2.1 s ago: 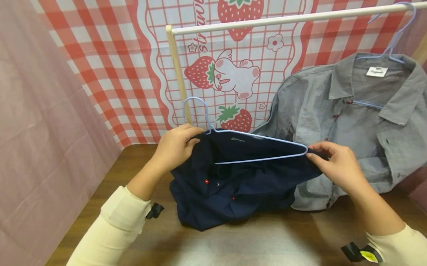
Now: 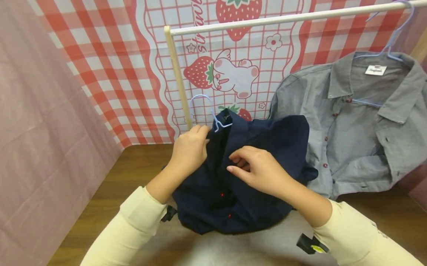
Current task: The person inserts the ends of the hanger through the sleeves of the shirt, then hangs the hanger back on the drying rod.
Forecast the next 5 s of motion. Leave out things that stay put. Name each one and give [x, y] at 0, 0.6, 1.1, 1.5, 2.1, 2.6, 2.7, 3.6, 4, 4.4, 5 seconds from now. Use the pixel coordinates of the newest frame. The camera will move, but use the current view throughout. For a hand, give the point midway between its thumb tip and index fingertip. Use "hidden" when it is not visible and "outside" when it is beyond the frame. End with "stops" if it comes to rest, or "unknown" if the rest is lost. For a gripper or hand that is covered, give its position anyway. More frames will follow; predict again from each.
navy shirt with red buttons: [237, 185] [239, 177] [240, 177] [242, 182] [241, 185] [242, 183] [241, 183] [242, 186] [243, 186] [242, 185] [247, 180]
light blue wire hanger: [220, 137] [213, 138] [213, 139] [223, 146] [223, 150] [228, 146] [225, 146] [239, 146] [237, 145] [238, 144] [253, 137]
left hand: [211, 136] [203, 132] [203, 132] [215, 137] [215, 140] [208, 143] [206, 143] [216, 137] [216, 136] [216, 135] [212, 132]
right hand: [234, 163] [302, 122] [308, 129] [274, 140] [269, 149] [279, 142] [281, 143] [293, 157] [293, 155] [295, 153] [313, 145]

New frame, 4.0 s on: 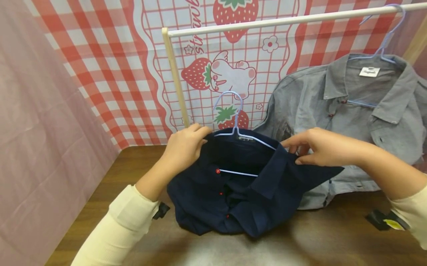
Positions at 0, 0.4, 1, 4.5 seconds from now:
light blue wire hanger: [235, 146] [236, 145] [251, 137] hidden
right hand: [290, 155] [292, 153] [309, 145] unknown

